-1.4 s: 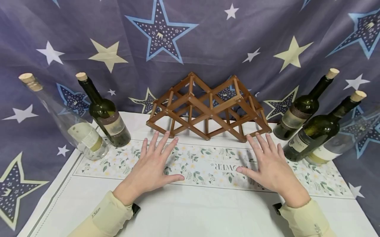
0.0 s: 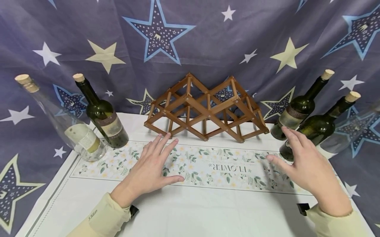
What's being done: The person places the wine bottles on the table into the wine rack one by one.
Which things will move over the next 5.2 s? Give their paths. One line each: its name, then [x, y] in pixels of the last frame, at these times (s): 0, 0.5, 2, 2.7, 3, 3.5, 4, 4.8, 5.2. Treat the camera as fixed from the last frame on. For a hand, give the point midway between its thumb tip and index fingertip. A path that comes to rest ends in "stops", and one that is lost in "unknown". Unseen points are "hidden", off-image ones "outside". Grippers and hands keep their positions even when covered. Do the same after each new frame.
green wine bottle with white and blue label: [317, 129] [317, 129] [311, 133] [310, 134] [309, 134] [300, 136] [280, 138] [252, 141] [241, 142]
left hand: [175, 158] [177, 159] [178, 160] [176, 160] [177, 160] [177, 160] [177, 159] [182, 155] [192, 151]
right hand: [269, 141] [292, 133] [334, 111] [329, 110] [326, 111] [320, 116] [300, 119] [272, 126] [262, 129]

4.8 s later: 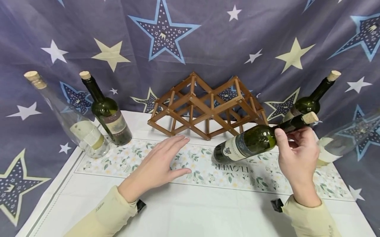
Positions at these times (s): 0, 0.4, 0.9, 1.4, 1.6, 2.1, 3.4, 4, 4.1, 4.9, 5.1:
green wine bottle with white and blue label: [255, 142] [244, 142] [231, 144] [226, 146] [226, 146] [223, 147] [216, 148] [213, 153] [213, 154] [214, 159] [214, 159]
left hand: [185, 154] [195, 150] [197, 151] [199, 152] [198, 152] [196, 151] [189, 150] [186, 154] [185, 154] stops
right hand: [276, 127] [266, 130] [254, 134] [248, 137] [247, 138] [245, 138] [248, 140] [230, 150] [230, 151] [226, 157] [226, 158]

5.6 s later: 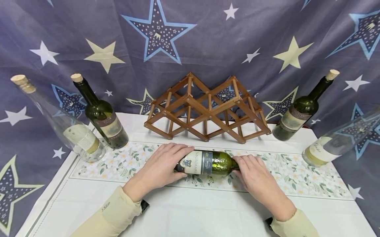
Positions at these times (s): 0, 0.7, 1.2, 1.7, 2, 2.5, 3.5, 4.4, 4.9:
green wine bottle with white and blue label: [216, 163] [226, 164] [238, 162] [253, 160] [263, 159] [274, 158] [275, 154] [265, 154] [259, 151]
left hand: [187, 160] [182, 158] [175, 157] [169, 159] [165, 159] [163, 160] unknown
right hand: [228, 162] [241, 167] [255, 168] [270, 169] [280, 171] [290, 173] [290, 173] [274, 178] [262, 174]

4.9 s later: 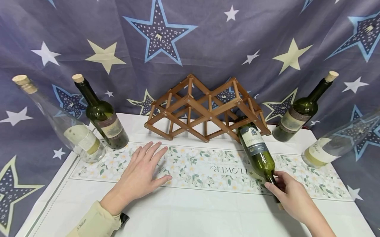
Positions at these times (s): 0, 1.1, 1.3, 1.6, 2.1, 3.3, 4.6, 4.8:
green wine bottle with white and blue label: [259, 152] [251, 140] [250, 137] [250, 135] [248, 133] stops
right hand: [262, 175] [252, 161] [251, 158] [251, 155] [249, 150] [249, 147] [264, 141] [272, 140]

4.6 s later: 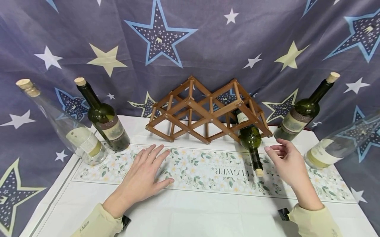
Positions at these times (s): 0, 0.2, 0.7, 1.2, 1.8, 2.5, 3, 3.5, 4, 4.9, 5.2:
right hand: [266, 142] [274, 141] [290, 143] [303, 144] [318, 146] [343, 143] [356, 133] [349, 131] [345, 134] [344, 136] [344, 133]

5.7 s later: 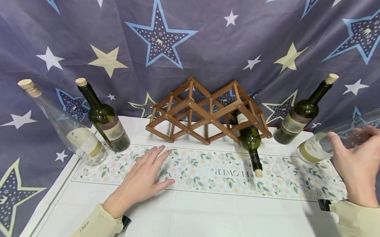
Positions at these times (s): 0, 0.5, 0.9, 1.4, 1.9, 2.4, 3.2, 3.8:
clear wine bottle with white and yellow label: [342, 137] [336, 133] [330, 130] [315, 127] [296, 123] [280, 124] [255, 132] [235, 139]
left hand: [168, 164] [170, 162] [173, 159] [177, 154] [182, 151] [190, 148] [200, 148] [204, 151]
right hand: [341, 128] [341, 124] [335, 121] [317, 120] [294, 120] [276, 122] [252, 129] [232, 138]

